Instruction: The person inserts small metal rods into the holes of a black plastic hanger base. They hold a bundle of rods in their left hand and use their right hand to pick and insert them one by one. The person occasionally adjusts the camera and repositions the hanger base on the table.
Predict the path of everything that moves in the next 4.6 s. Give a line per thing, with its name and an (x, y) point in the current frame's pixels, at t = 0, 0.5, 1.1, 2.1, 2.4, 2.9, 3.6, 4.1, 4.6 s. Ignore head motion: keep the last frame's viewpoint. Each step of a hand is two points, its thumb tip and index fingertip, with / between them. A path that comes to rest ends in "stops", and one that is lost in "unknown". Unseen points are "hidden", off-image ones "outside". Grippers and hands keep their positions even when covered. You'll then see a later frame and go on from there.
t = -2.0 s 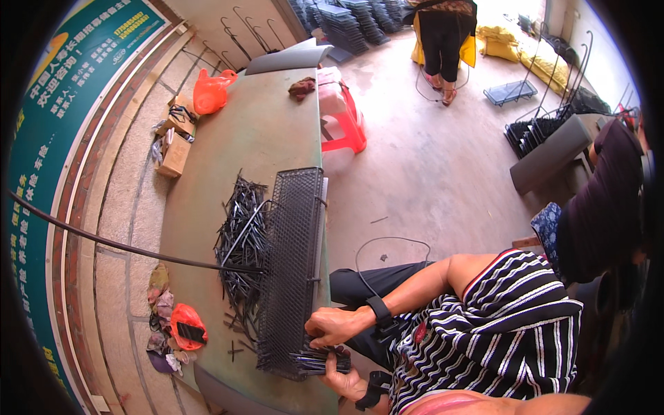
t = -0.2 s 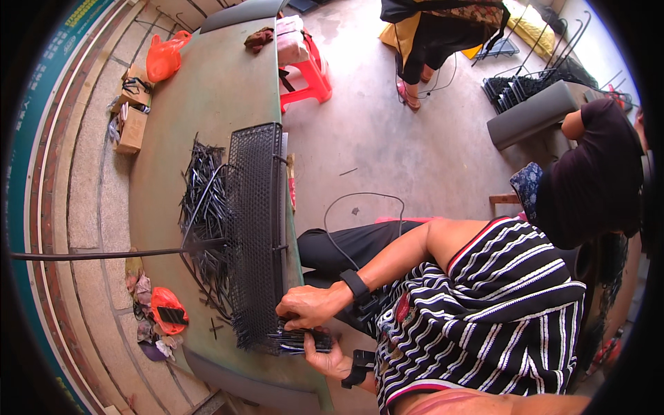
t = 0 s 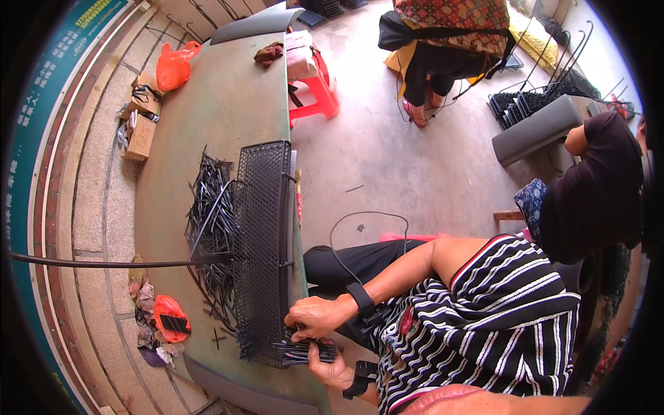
bundle of thin dark metal rods: (309, 352) (307, 350) (308, 351) (309, 372) (307, 378) (304, 376) stops
single thin dark metal rod: hidden hidden hidden (312, 360) (297, 370) (295, 370) (238, 356) hidden hidden
left hand: (310, 344)/(306, 337) (311, 344)/(307, 339) (312, 344)/(309, 338) (312, 362)/(308, 358) (305, 369)/(304, 367) stops
right hand: (298, 341)/(304, 329) (297, 335)/(299, 329) (299, 333)/(300, 328) (294, 359)/(298, 355) (282, 363)/(281, 361) (319, 360)/(307, 373) (240, 356)/(231, 352) (249, 356)/(244, 355) (253, 355)/(252, 352)

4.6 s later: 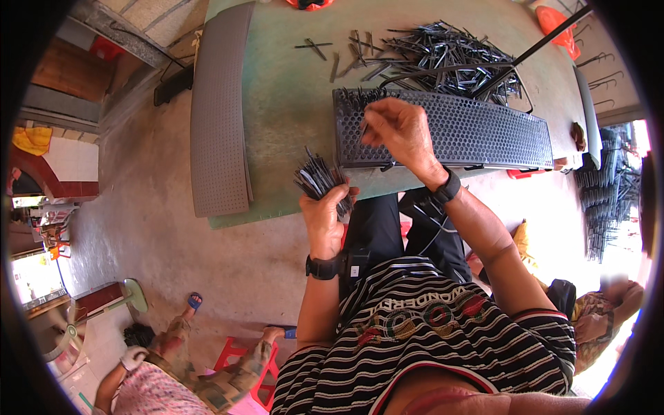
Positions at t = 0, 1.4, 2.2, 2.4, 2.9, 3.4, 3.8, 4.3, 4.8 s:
bundle of thin dark metal rods: (325, 183) (330, 179) (337, 178) (336, 178) (333, 179) (343, 176) (341, 177) (350, 176) (354, 170)
left hand: (346, 185)/(343, 182) (351, 184)/(346, 178) (360, 183)/(353, 173) (358, 183)/(351, 175) (355, 181)/(347, 172) (364, 183)/(358, 176) (364, 182)/(356, 173) (376, 179)/(366, 168) (376, 180)/(370, 167)
right hand: (370, 116)/(368, 114) (379, 99)/(384, 90) (391, 101)/(399, 92) (387, 94)/(396, 88) (370, 130)/(378, 131) (406, 92)/(410, 84) (388, 97)/(390, 92) (378, 139)/(382, 141) (414, 85)/(419, 78)

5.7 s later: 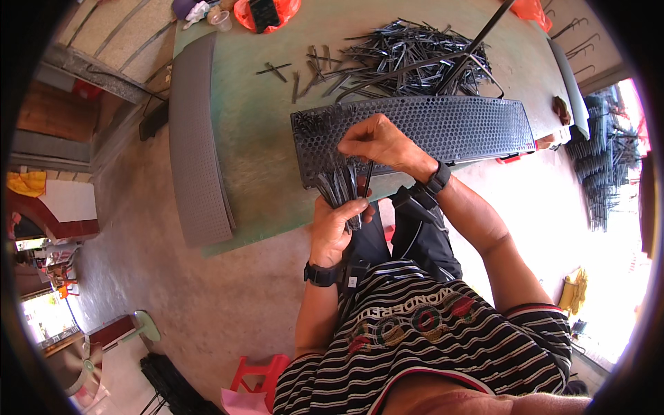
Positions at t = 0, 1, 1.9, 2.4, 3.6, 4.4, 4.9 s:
bundle of thin dark metal rods: (340, 193) (326, 196) (326, 195) (313, 197) (321, 198) (323, 195) (314, 201)
left hand: (365, 201)/(361, 185) (347, 198)/(342, 189) (347, 197)/(342, 187) (334, 190)/(329, 183) (340, 198)/(334, 191) (345, 197)/(337, 187) (338, 196)/(328, 189)
right hand: (343, 144)/(342, 146) (377, 118)/(376, 114) (344, 171)/(349, 169) (365, 175)/(360, 165) (366, 102)/(367, 90) (338, 169)/(343, 173) (348, 175)/(350, 178)

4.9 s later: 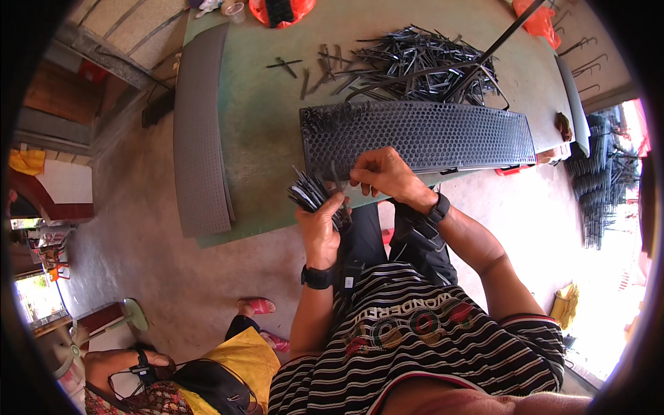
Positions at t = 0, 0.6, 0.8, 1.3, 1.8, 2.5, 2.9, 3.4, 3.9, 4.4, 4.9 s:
bundle of thin dark metal rods: (316, 197) (317, 199) (305, 199) (319, 198) (316, 199) (317, 195) (317, 197) (319, 194) (302, 203) (301, 212) (297, 220)
single thin dark metal rod: hidden (350, 203) (354, 194) (353, 105) hidden hidden hidden hidden hidden hidden hidden
left hand: (341, 194)/(331, 186) (344, 196)/(332, 188) (328, 194)/(317, 186) (344, 204)/(335, 191) (341, 203)/(332, 191) (329, 197)/(322, 191) (325, 186)/(327, 183) (327, 181)/(330, 181) (306, 189)/(312, 179) (299, 196)/(308, 190) (303, 209)/(302, 198)
right hand: (353, 174)/(354, 177) (349, 180)/(352, 186) (359, 165)/(358, 171) (358, 108)/(363, 93) (342, 137)/(348, 136) (346, 126)/(346, 119) (336, 176)/(339, 172) (350, 182)/(352, 185) (346, 177)/(347, 175) (341, 177)/(343, 175) (351, 176)/(353, 173)

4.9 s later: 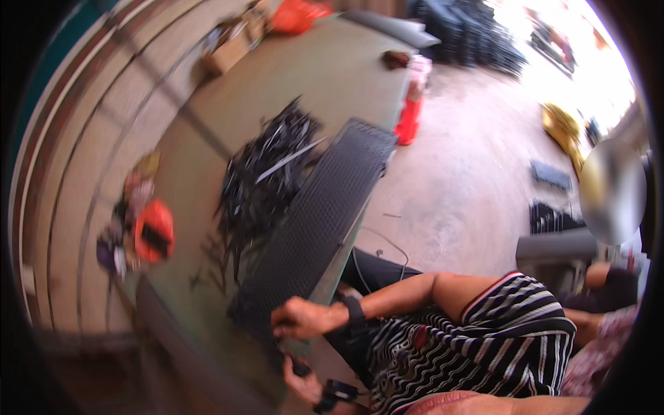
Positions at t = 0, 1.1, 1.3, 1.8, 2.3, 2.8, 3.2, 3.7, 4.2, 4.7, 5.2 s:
bundle of thin dark metal rods: (294, 364) (281, 354) (282, 354) (275, 353) (278, 353) (279, 353) (281, 348) (285, 348) (288, 347) (293, 339) (292, 346)
single thin dark metal rod: hidden hidden hidden (280, 334) (236, 298) hidden hidden hidden hidden hidden hidden
left hand: (290, 356)/(284, 349) (288, 345)/(287, 345) (289, 346)/(284, 344) (279, 343)/(274, 341) (284, 343)/(278, 340) (284, 344)/(279, 339) (285, 339)/(283, 335) (291, 339)/(285, 335) (295, 336)/(293, 335) (299, 331)/(296, 327) (298, 337)/(294, 335)
right hand: (280, 331)/(281, 325) (238, 310)/(231, 304) (238, 315)/(235, 313) (262, 323)/(265, 321) (240, 304)/(232, 295) (243, 312)/(236, 310) (271, 326)/(274, 321) (242, 300)/(236, 291) (245, 308)/(241, 305) (272, 318)/(273, 314) (244, 297)/(239, 293)

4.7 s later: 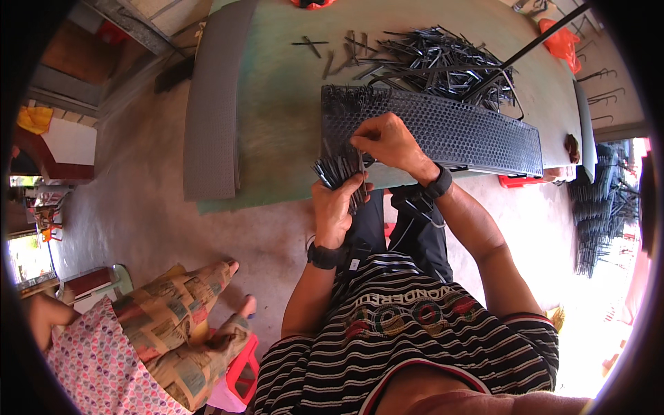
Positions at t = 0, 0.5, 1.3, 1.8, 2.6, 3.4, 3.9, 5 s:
bundle of thin dark metal rods: (341, 174) (328, 179) (333, 172) (339, 171) (323, 172) (337, 167) (339, 167) (351, 168)
left hand: (359, 175)/(357, 169) (347, 178)/(344, 173) (353, 170)/(350, 161) (360, 170)/(357, 162) (343, 172)/(339, 163) (358, 170)/(352, 161) (360, 169)/(356, 158) (371, 176)/(368, 169)
right hand: (355, 139)/(357, 137) (369, 97)/(372, 89) (371, 155)/(371, 145) (368, 157)/(369, 161) (365, 105)/(366, 97) (384, 93)/(390, 87) (371, 123)/(372, 123) (370, 128)/(371, 129)

